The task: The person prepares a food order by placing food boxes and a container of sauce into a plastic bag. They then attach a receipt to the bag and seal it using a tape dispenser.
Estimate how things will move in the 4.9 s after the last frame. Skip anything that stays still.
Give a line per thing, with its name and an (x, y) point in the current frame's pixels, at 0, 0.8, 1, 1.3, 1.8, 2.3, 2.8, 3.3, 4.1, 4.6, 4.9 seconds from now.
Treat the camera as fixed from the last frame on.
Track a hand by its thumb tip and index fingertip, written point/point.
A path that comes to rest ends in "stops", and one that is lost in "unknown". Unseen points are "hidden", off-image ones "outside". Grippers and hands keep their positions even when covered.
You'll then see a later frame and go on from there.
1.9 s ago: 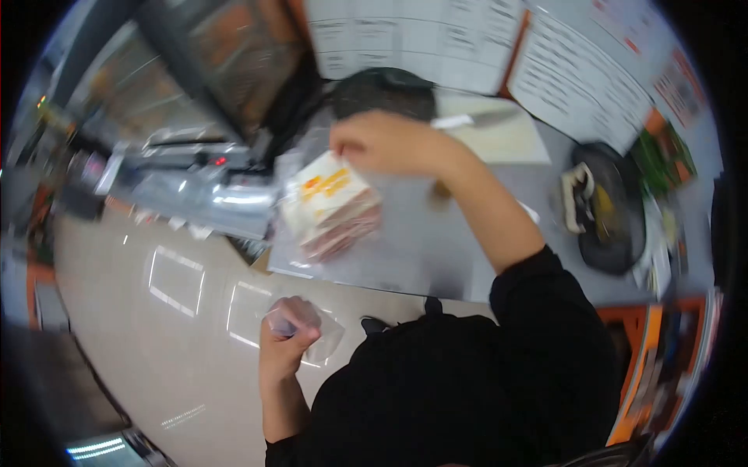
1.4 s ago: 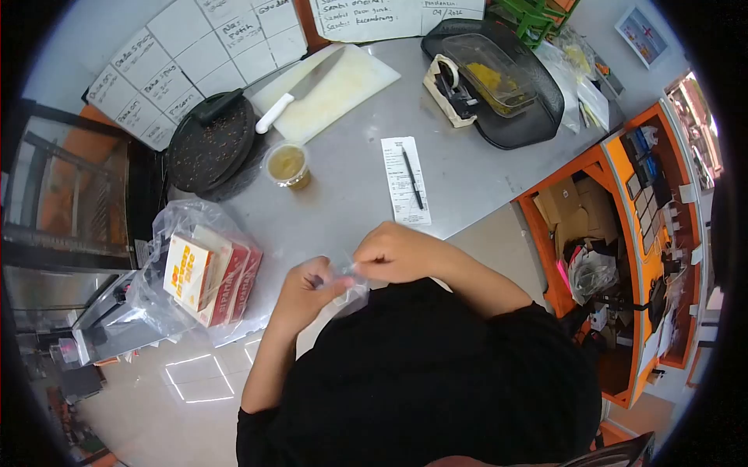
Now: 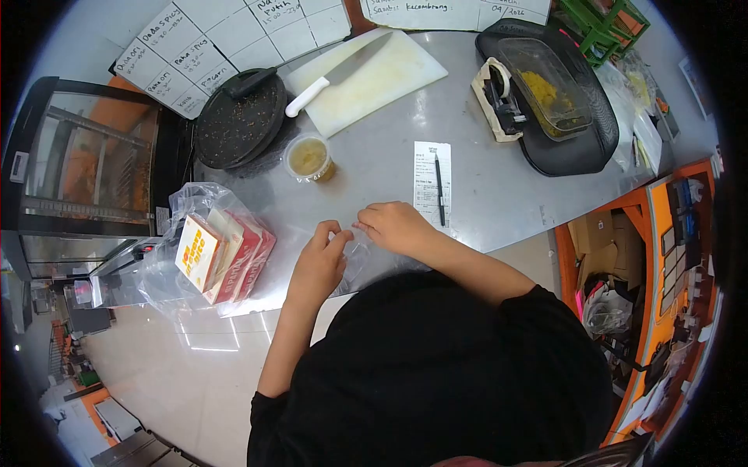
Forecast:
small clear plastic bag: (358, 251) (349, 238) (338, 242) (343, 226) (369, 242) (369, 226) (366, 214) (364, 256) (273, 347) (257, 328) (285, 307)
left hand: (342, 257)/(349, 239) (332, 236)/(330, 225) (326, 242)/(327, 229) (331, 239)/(333, 223) (368, 248)/(370, 234) (349, 248)/(352, 242) (343, 242)/(343, 234) (347, 254)/(351, 240) (260, 343)/(263, 340) (256, 322)/(249, 279) (281, 290)/(237, 226)
right hand: (361, 226)/(368, 223) (354, 231)/(361, 228) (358, 219)/(366, 220) (358, 208)/(367, 209) (367, 229)/(373, 225) (382, 211)/(389, 208) (390, 210)/(373, 195) (360, 225)/(371, 213) (323, 337)/(327, 321) (273, 310)/(257, 275) (297, 252)/(269, 236)

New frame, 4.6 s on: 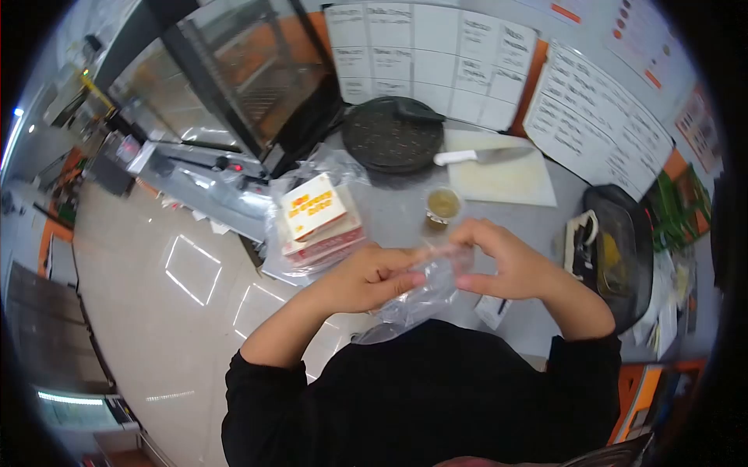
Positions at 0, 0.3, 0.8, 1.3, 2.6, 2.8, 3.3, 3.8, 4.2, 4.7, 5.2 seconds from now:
small clear plastic bag: (418, 294) (431, 294) (439, 261) (429, 262) (430, 265) (429, 275) (427, 281) (420, 279) (429, 279) (440, 280) (445, 261)
lidded plastic cup of sauce: (442, 209) (442, 209) (442, 209) (442, 209) (459, 217) (446, 253) (449, 253) (420, 275) (422, 282) (422, 282) (442, 263)
left hand: (422, 289)/(440, 257) (437, 279)/(453, 218) (418, 268)/(414, 264) (372, 250)/(385, 247) (417, 272)/(420, 267) (418, 276)/(420, 271) (412, 289)/(413, 282) (416, 287)/(417, 280) (411, 303)/(412, 299) (432, 284)/(436, 267) (457, 263)/(453, 258)
right hand: (453, 287)/(452, 257) (459, 262)/(450, 239) (479, 251)/(477, 246) (462, 269)/(462, 261) (476, 213)/(468, 202) (471, 242)/(456, 228) (466, 254)/(456, 238) (431, 286)/(428, 251) (461, 268)/(458, 242) (463, 252)/(467, 226) (459, 247)/(447, 248)

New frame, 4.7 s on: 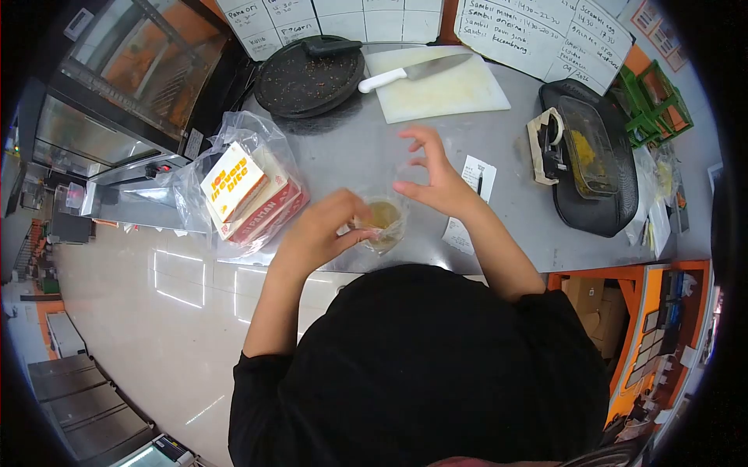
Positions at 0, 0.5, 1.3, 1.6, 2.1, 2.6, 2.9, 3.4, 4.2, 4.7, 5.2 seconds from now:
small clear plastic bag: (380, 222) (388, 195) (392, 225) (386, 199) (393, 170) (383, 185) (365, 194) (363, 175) (374, 186) (367, 182) (433, 192)
lidded plastic cup of sauce: (381, 221) (387, 199) (392, 233) (396, 213) (386, 178) (385, 190) (367, 196) (372, 180) (379, 194) (411, 198) (449, 203)
left hand: (372, 228)/(369, 208) (393, 196)/(387, 192) (394, 226)/(392, 214) (393, 190)/(370, 151) (350, 170)/(376, 165) (372, 193)/(365, 182) (370, 211)/(366, 177) (333, 159)/(344, 159) (364, 175)/(365, 163) (407, 200)/(398, 159) (410, 133)/(423, 153)
right hand: (401, 181)/(398, 150) (405, 174)/(393, 178) (383, 195)/(379, 188) (380, 195)/(372, 183) (414, 109)/(401, 118) (384, 145)/(363, 162) (372, 178)/(343, 153) (399, 192)/(390, 166) (379, 215)/(385, 169) (378, 189)/(368, 168) (456, 176)/(426, 187)

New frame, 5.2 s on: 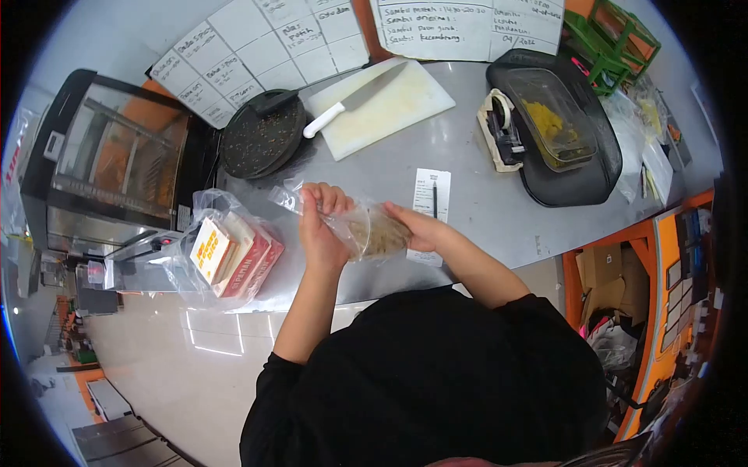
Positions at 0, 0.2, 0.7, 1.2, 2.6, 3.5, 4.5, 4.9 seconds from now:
small clear plastic bag: (356, 226) (387, 225) (477, 215) (516, 220) (512, 212) (532, 219) (530, 234) (517, 223)
lidded plastic cup of sauce: (375, 232) (399, 235) (474, 223) (504, 225) stops
left hand: (302, 190)/(322, 202) (340, 170)/(357, 192) (433, 139)/(444, 166) (522, 192)/(520, 194) (505, 212)/(508, 196) (518, 228)/(525, 206) (515, 228)/(493, 212) (500, 222)/(505, 205)
right hand: (386, 202)/(366, 218) (411, 217)/(388, 238) (492, 251)/(501, 208) (533, 247)/(535, 223) (668, 132)/(669, 132) (526, 204)/(524, 201) (525, 227)/(520, 223) (514, 211)/(511, 203)

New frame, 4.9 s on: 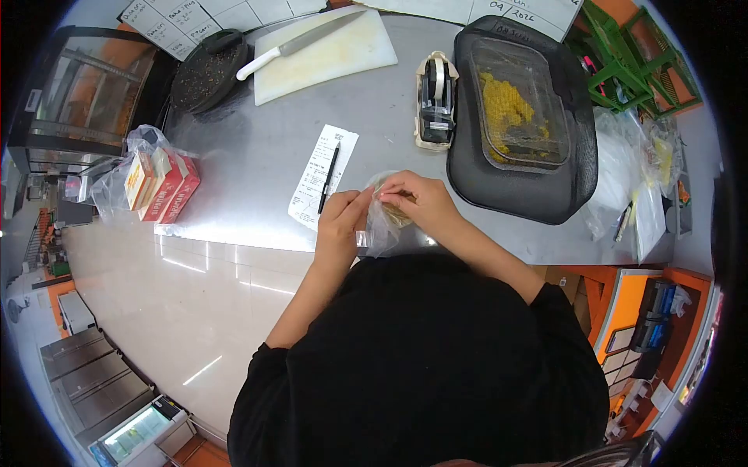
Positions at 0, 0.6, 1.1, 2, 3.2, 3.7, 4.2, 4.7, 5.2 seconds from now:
left hand: (366, 207)/(371, 189) (359, 223)/(373, 192) (361, 221)/(377, 195) (360, 214)/(376, 194) (374, 212)/(368, 200) (377, 216)/(379, 210) (378, 211)/(373, 200) (361, 196)/(356, 195) (378, 214)/(374, 205)
right hand: (385, 200)/(387, 188) (388, 203)/(390, 190) (388, 207)/(388, 195) (392, 207)/(391, 194) (395, 200)/(396, 195) (393, 203)/(393, 199) (411, 187)/(412, 187) (394, 205)/(397, 194) (400, 213)/(404, 204)

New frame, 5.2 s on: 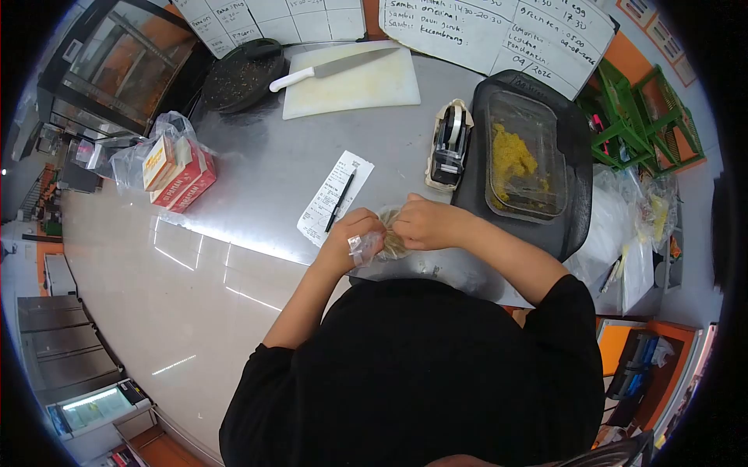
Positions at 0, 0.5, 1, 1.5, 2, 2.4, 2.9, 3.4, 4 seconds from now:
clear carrier bag with stacked food boxes: (171, 167) (171, 167) (173, 168) (157, 175) (263, 199) (386, 250) (397, 248) (399, 254) (393, 249)
small clear plastic bag: (381, 238) (366, 217) (392, 225) (339, 166) (474, 202) (470, 261) hidden hidden hidden
lidded plastic cup of sauce: (390, 233) (378, 213) (389, 221) (332, 170) (464, 204) (457, 260) hidden hidden hidden
left hand: (384, 240)/(382, 231) (340, 233)/(332, 200) (125, 177)/(112, 179) (104, 177)/(96, 158) (98, 194)/(110, 127) (265, 242)/(271, 179) (243, 269)/(254, 212) (243, 273)/(256, 211) (349, 199)/(319, 165)
right hand: (403, 242)/(408, 234) (380, 239)/(375, 214) (385, 223)/(388, 207) (358, 136)/(352, 141) (558, 215)/(523, 180) (561, 306)/(513, 288) (308, 255)/(308, 242) (393, 294)/(379, 224) (461, 328)/(478, 322)

